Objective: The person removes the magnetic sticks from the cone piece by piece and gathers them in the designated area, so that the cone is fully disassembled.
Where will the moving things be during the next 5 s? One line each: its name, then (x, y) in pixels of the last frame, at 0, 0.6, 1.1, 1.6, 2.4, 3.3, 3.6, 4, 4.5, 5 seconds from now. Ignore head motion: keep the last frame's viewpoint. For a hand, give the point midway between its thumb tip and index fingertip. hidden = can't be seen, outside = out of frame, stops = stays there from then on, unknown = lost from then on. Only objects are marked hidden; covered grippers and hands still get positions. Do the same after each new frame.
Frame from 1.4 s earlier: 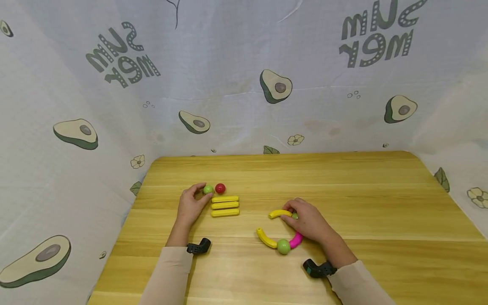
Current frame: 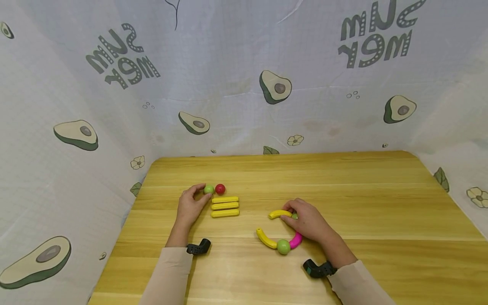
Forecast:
green magnetic ball: (283, 247) (274, 244) (271, 225) (269, 206) (270, 205) (272, 205) stops
green magnetic ball: (295, 216) (295, 223) (295, 229) (285, 233) (280, 232) (280, 235) stops
curved yellow magnetic stick: (281, 213) (284, 213) (293, 210) (291, 216) (289, 218) (329, 199) stops
curved yellow magnetic stick: (265, 240) (261, 231) (262, 207) (281, 197) (284, 199) (288, 201) stops
curved pink magnetic stick: (297, 240) (292, 242) (281, 236) (272, 225) (269, 221) (270, 222) stops
left hand: (217, 190) (218, 180) (286, 231) (296, 237) (293, 238) (293, 240) stops
right hand: (292, 217) (297, 219) (304, 216) (298, 217) (297, 215) (338, 199) (339, 200) (339, 201) (338, 197) (305, 206)

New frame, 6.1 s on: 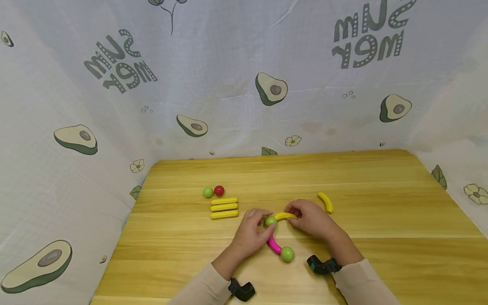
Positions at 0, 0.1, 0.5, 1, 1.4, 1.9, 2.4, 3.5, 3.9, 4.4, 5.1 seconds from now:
green magnetic ball: (271, 222) (271, 223) (271, 224) (271, 226) (271, 226) (272, 226) (271, 227) (266, 225) (268, 222) (255, 207) (187, 186)
green magnetic ball: (287, 254) (287, 255) (290, 256) (291, 256) (293, 256) (294, 256) (295, 256) (297, 228) stops
curved yellow magnetic stick: (285, 215) (286, 216) (287, 216) (297, 205) (321, 191) (336, 194) (334, 199) stops
curved pink magnetic stick: (274, 246) (274, 246) (275, 247) (276, 248) (277, 248) (278, 248) (278, 249) (283, 237) (283, 233) (282, 227) (282, 226)
left hand: (283, 222) (284, 223) (285, 225) (284, 228) (285, 228) (285, 228) (285, 228) (283, 226) (281, 224) (265, 207) (196, 185)
right hand: (296, 219) (296, 219) (295, 220) (307, 208) (332, 196) (350, 201) (348, 203) (297, 239) (299, 237) (298, 234) (297, 233)

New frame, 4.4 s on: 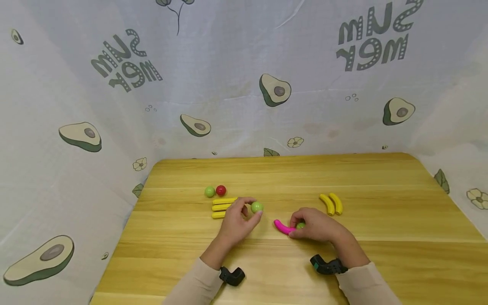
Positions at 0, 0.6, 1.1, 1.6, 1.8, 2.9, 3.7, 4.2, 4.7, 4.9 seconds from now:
green magnetic ball: (257, 208) (190, 185) (196, 193) stops
green magnetic ball: (300, 226) (300, 225) (300, 225) (301, 225) (301, 225) (300, 233) (283, 241) (278, 235) (275, 230) (274, 229)
curved pink magnetic stick: (284, 228) (283, 227) (283, 226) (283, 226) (283, 226) (283, 224) (287, 221) (289, 220) (286, 216) (285, 215)
left hand: (267, 208) (198, 184) (203, 192) (205, 192) (205, 192) (197, 187) (266, 212) (288, 238) (286, 234) (285, 234)
right hand: (299, 235) (299, 234) (299, 234) (299, 234) (299, 234) (297, 228) (289, 227) (291, 224) (292, 219) (291, 218)

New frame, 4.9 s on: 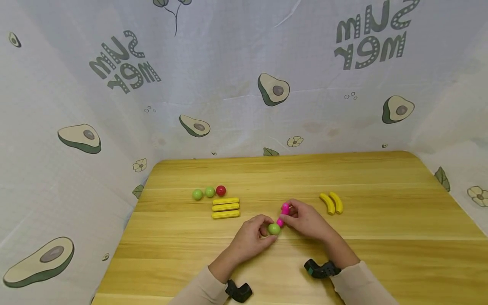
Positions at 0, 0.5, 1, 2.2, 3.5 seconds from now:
curved pink magnetic stick: (284, 214) (309, 193) (350, 196) (346, 201) hidden
right hand: (291, 217) (316, 193) (360, 195) (358, 200) unknown

